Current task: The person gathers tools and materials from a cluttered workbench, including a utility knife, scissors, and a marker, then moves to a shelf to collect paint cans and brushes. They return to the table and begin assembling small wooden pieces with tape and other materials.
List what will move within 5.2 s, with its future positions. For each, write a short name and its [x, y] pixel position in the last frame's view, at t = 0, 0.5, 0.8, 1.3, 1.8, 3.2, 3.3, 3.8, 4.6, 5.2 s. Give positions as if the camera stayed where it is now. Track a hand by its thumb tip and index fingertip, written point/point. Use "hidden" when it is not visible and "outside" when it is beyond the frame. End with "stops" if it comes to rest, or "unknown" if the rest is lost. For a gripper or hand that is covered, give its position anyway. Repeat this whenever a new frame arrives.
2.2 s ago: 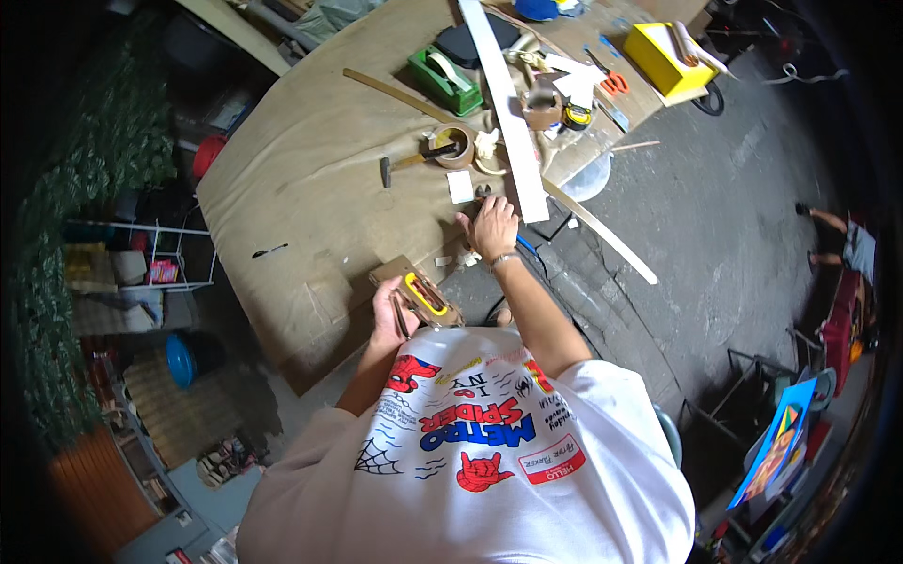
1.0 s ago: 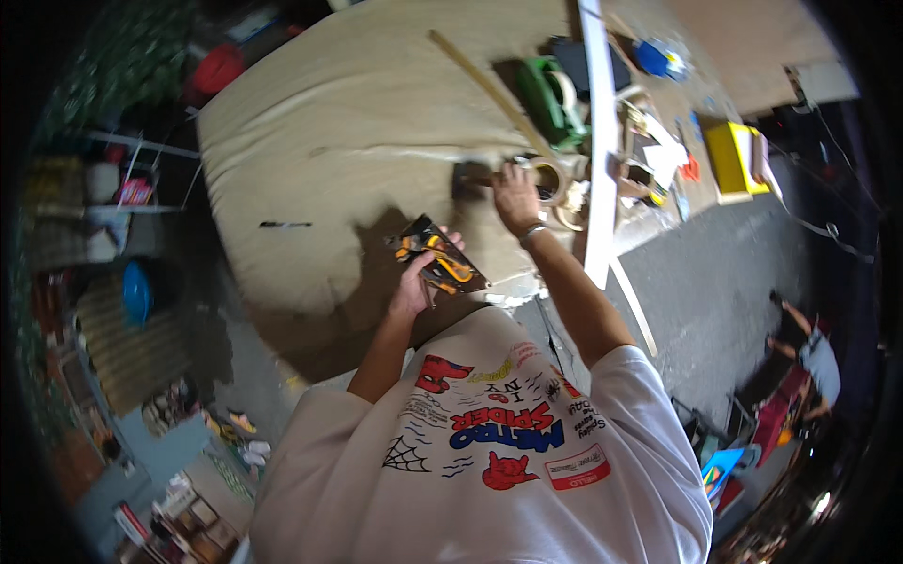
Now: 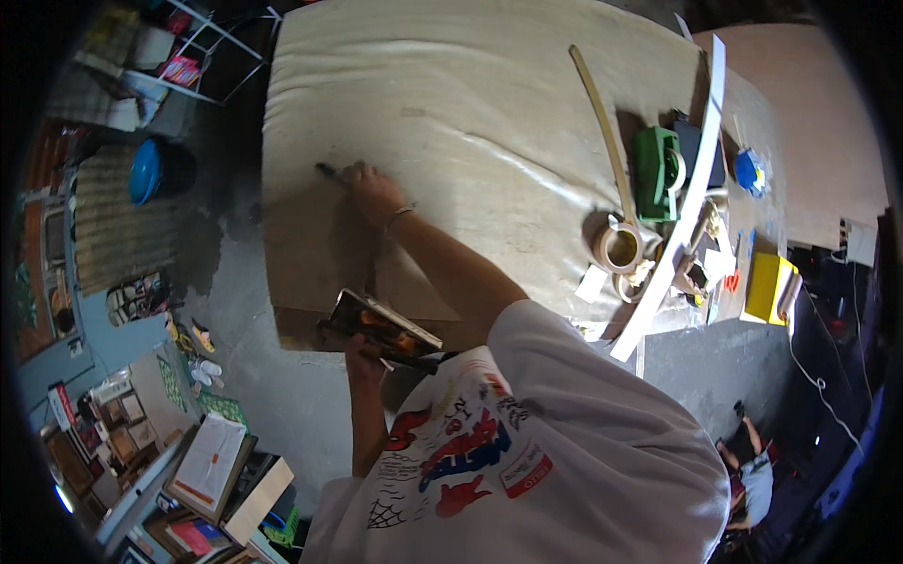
metal staple gun with yellow handle: [388, 323] [479, 284] [526, 275] [476, 271] [414, 285] [628, 392] [633, 399] [647, 384] [647, 368] [632, 364]
pincers with black and orange handles: [439, 285] [449, 299] [489, 275] [443, 275] [381, 293] [618, 401] [623, 408] [636, 388] [638, 369] [623, 370]
small hammer: [374, 350] [454, 301] [498, 284] [452, 288] [391, 306] [629, 397] [635, 405] [645, 390] [645, 380] [633, 382]
black pen: [337, 176] hidden hidden hidden hidden [664, 358] [672, 365] [681, 352] hidden hidden
long white strip: [696, 202] [696, 202] [689, 211] [675, 181] [566, 155] stops
red-handled screwdriver: hidden hidden hidden [650, 315] [650, 315] [629, 353] [635, 358] [645, 340] hidden hidden
yellow utility knife: hidden hidden hidden [667, 265] [667, 265] [655, 258] [652, 257] [691, 308] [691, 349] [657, 357]
left hand: [358, 331]/[370, 306] [447, 282]/[474, 245] [497, 267]/[514, 254] [441, 267]/[463, 254] [373, 288]/[393, 259] [608, 385]/[639, 361] [613, 393]/[646, 371] [630, 379]/[656, 354] [636, 361]/[660, 329] [615, 362]/[641, 337]
right hand: [362, 189]/[360, 177] [499, 302]/[498, 288] [621, 297]/[651, 304] [582, 296]/[616, 291] [589, 274]/[611, 277] [642, 269]/[645, 262] [638, 267]/[644, 262] [666, 314]/[667, 310] [676, 356]/[676, 346] [736, 281]/[737, 277]

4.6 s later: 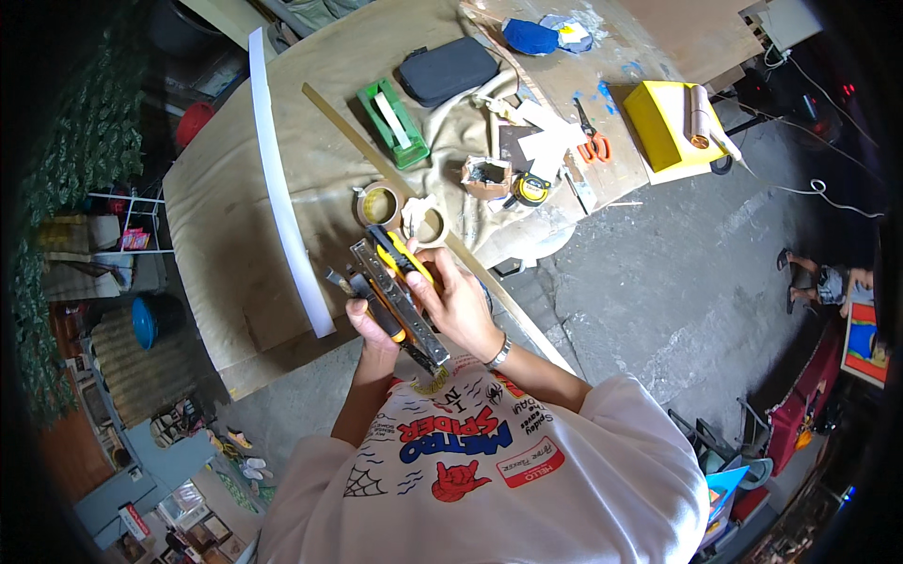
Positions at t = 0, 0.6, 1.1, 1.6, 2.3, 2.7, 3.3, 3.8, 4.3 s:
metal staple gun with yellow handle: [399, 303] [381, 307] [375, 321] [398, 296] [358, 316] [344, 343] [326, 338] [301, 284] [354, 267]
pincers with black and orange handles: [378, 309] [365, 316] [359, 329] [384, 304] hidden hidden hidden hidden hidden
small hammer: [374, 316] [361, 324] [357, 337] [379, 309] hidden hidden hidden hidden hidden
red-handled screwdriver: hidden hidden [389, 276] hidden hidden [373, 294] [363, 297] [349, 265] hidden
yellow utility knife: [399, 258] [389, 287] [381, 298] [410, 273] [358, 294] [339, 320] [327, 318] [311, 262] [378, 254]
orange-handled scissors: [591, 138] [589, 130] [594, 142] [445, 272] [397, 316] [382, 342] [358, 344] [326, 287] [377, 281]
yellow and black tape measure: [532, 188] [532, 188] [532, 188] [532, 188] [532, 188] [534, 184] [528, 183] [572, 216] hidden
left hand: [360, 301]/[392, 258] [342, 310]/[373, 276] [334, 328]/[367, 284] [351, 294]/[388, 249] [336, 321]/[371, 273] [317, 344]/[356, 303] [318, 318]/[347, 290] [303, 261]/[346, 251] [349, 255]/[398, 265]
right hand: [416, 275]/[424, 264] [593, 150]/[595, 144] [589, 154]/[606, 153] [458, 295]/[464, 272] [514, 214]/[510, 205] [527, 195]/[530, 193] [500, 211]/[496, 203] [564, 171]/[567, 173] [590, 350]/[594, 352]

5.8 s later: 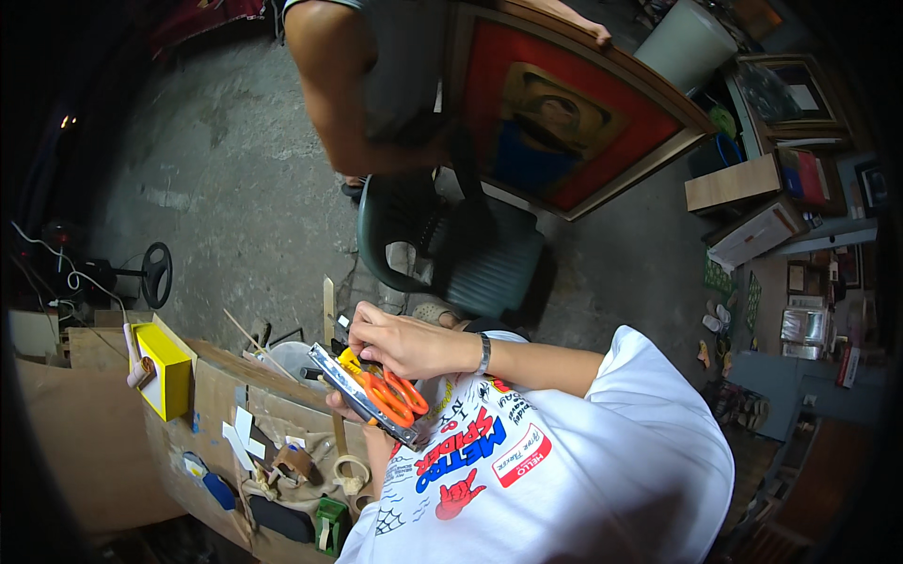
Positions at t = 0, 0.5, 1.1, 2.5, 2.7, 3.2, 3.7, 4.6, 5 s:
metal staple gun with yellow handle: [363, 396] [351, 392] [374, 351] [236, 131] [202, 125] [189, 87] [188, 41] outside outside
pincers with black and orange handles: hidden hidden [359, 361] [230, 140] [195, 133] [183, 93] [182, 45] hidden hidden
small hammer: hidden hidden [357, 370] [224, 144] [191, 137] [180, 95] [180, 47] [211, 0] outside
red-handled screwdriver: hidden hidden [365, 302] [231, 117] [199, 114] [188, 79] [192, 33] hidden hidden
yellow utility knife: hidden hidden [371, 324] [236, 123] [201, 119] [191, 83] [191, 37] outside outside
orange-handled scissors: [387, 392] [380, 388] [400, 350] [248, 122] [212, 118] [198, 81] [196, 37] outside outside
yellow and black tape measure: [348, 361] [343, 357] hidden [366, 120] [324, 100] [237, 64] [235, 32] outside outside
left hand: [327, 399]/[358, 348] [324, 394]/[359, 350] [336, 358]/[373, 310] [216, 140]/[236, 122] [183, 136]/[202, 118] [174, 97]/[191, 81] [175, 47]/[194, 35] outside outside
right hand: [365, 358]/[362, 352] [356, 337]/[359, 339] [399, 290]/[391, 288] [394, 128]/[400, 130] [387, 120]/[390, 122] [251, 70]/[253, 70] [195, 22]/[196, 21] outside outside

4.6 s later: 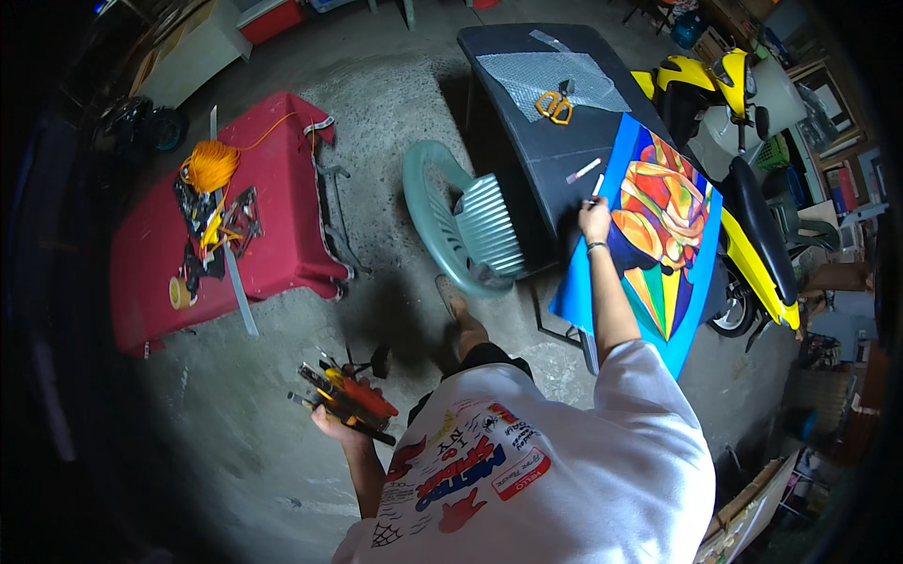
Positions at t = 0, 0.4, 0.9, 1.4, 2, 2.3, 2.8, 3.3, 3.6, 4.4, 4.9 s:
metal staple gun with yellow handle: [343, 399] [335, 340] [329, 299] [332, 294] [338, 351] [319, 412] [362, 535] outside outside outside outside
pincers with black and orange handles: hidden hidden hidden hidden [341, 370] [331, 427] [377, 537] outside outside outside outside
small hammer: [336, 419] [321, 355] [315, 311] [316, 308] [340, 378] [333, 435] [386, 540] outside outside outside outside
yellow utility knife: [397, 411] [334, 324] [333, 284] [333, 282] [320, 367] [316, 405] hidden hidden hidden hidden hidden
orange-handled scissors: [361, 393] [355, 335] [349, 297] [352, 291] [354, 335] [324, 395] [352, 526] outside outside outside outside
yellow and black tape measure: [381, 361] [381, 272] [383, 247] [375, 242] [335, 309] [310, 378] [401, 516] outside outside outside outside
white marker with dark cap: [597, 189] [601, 191] [593, 174] [577, 115] [399, 114] [302, 233] [252, 428] [321, 533] outside hidden hidden
pale pink marker: [583, 171] [583, 171] [586, 163] [567, 105] [384, 120] [283, 230] [257, 428] [322, 535] hidden hidden hidden
left hand: [313, 405]/[336, 369] [308, 337]/[330, 311] [302, 294]/[326, 269] [301, 292]/[332, 276] [315, 373]/[326, 337] [318, 441]/[307, 406] [381, 553]/[360, 538] outside outside outside outside
right hand: [586, 199]/[593, 201] [594, 200]/[605, 201] [585, 183]/[600, 187] [568, 125]/[577, 128] [403, 126]/[400, 120] [299, 220]/[296, 226] [246, 419]/[259, 429] [322, 538]/[325, 526] outside outside outside

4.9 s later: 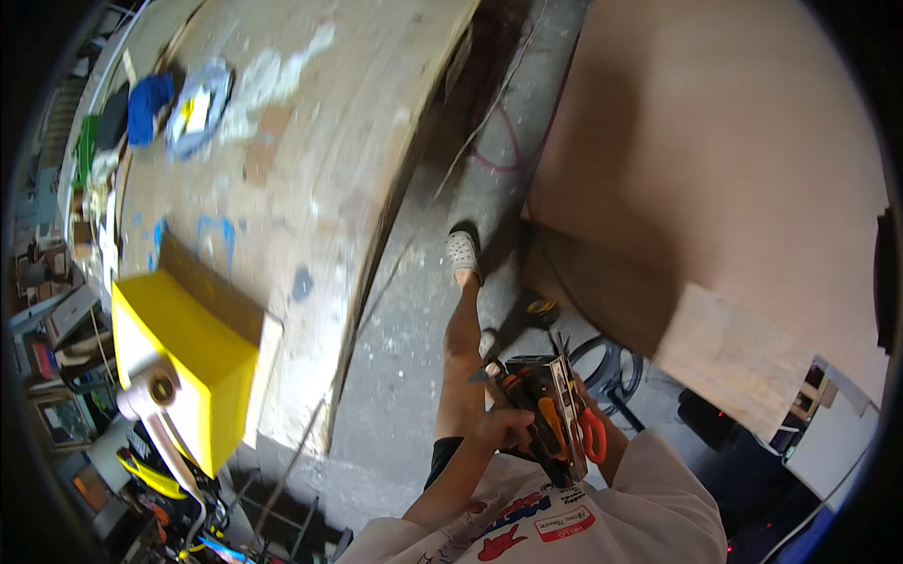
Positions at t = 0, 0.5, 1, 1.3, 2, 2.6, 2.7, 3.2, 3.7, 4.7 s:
metal staple gun with yellow handle: [567, 416] [700, 127] outside hidden hidden hidden hidden hidden hidden hidden
pincers with black and orange handles: [546, 417] [681, 121] outside hidden hidden hidden hidden hidden hidden hidden
small hammer: [519, 423] [658, 126] outside hidden hidden hidden hidden hidden hidden hidden
orange-handled scissors: [593, 430] [736, 163] outside hidden hidden hidden hidden hidden hidden hidden
yellow and black tape measure: [540, 312] [637, 91] outside outside outside outside outside hidden hidden hidden
white marker with dark cap: hidden hidden hidden [669, 25] outside hidden hidden hidden hidden hidden
left hand: [521, 418]/[548, 403] [663, 97]/[684, 106] outside unknown
right hand: [543, 380]/[548, 372] [620, 273]/[617, 270] [655, 133]/[654, 149] [669, 19]/[667, 25] outside unknown

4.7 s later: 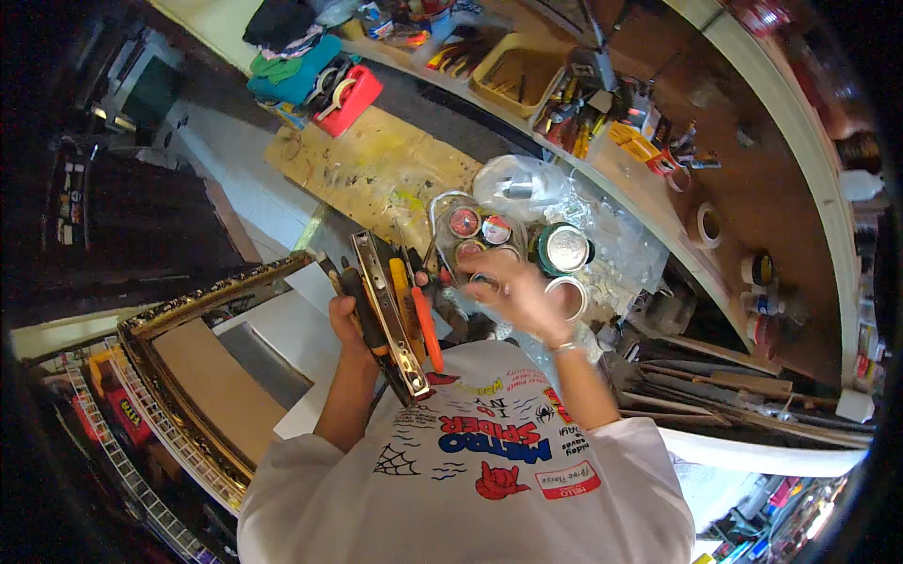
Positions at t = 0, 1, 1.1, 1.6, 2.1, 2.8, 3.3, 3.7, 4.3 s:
metal staple gun with yellow handle: [391, 314] [431, 316] [421, 300] [323, 201] [343, 170] [363, 176] [350, 180] [337, 190] [338, 183]
pincers with black and orange handles: [367, 316] [412, 320] [401, 304] [305, 207] [324, 177] [343, 185] [331, 177] [320, 188] [321, 181]
small hammer: [361, 326] [406, 330] [393, 312] [296, 210] [316, 174] [334, 181] [322, 177] [312, 188] [313, 180]
red-handled screwdriver: hidden hidden hidden [339, 167] [363, 139] [373, 142] [381, 143] [366, 155] [366, 149]
yellow utility knife: [404, 293] [447, 296] [434, 281] [333, 193] [355, 161] [378, 165] [367, 169] [353, 177] [355, 172]
orange-handled scissors: [423, 319] [462, 329] [449, 313] [341, 217] [360, 188] [381, 198] [366, 201] [352, 211] [357, 205]
yellow and black tape measure: hidden [562, 228] [578, 189] [546, 69] [625, 50] [592, 56] stops
red and white can: hidden hidden [763, 10] [763, 10] [763, 10] [763, 10] [805, 49] hidden [493, 178]
left hand: [341, 304]/[398, 263] [390, 301]/[448, 274] [378, 285]/[436, 261] [292, 185]/[334, 174] [313, 150]/[362, 146] [330, 157]/[380, 156] [323, 151]/[375, 153] [312, 162]/[360, 165] [311, 159]/[363, 156]
right hand: [517, 255]/[515, 239] [634, 182]/[634, 178] [629, 148]/[630, 149] [705, 35]/[706, 36] [757, 25]/[765, 31] [779, 50]/[780, 51] unknown

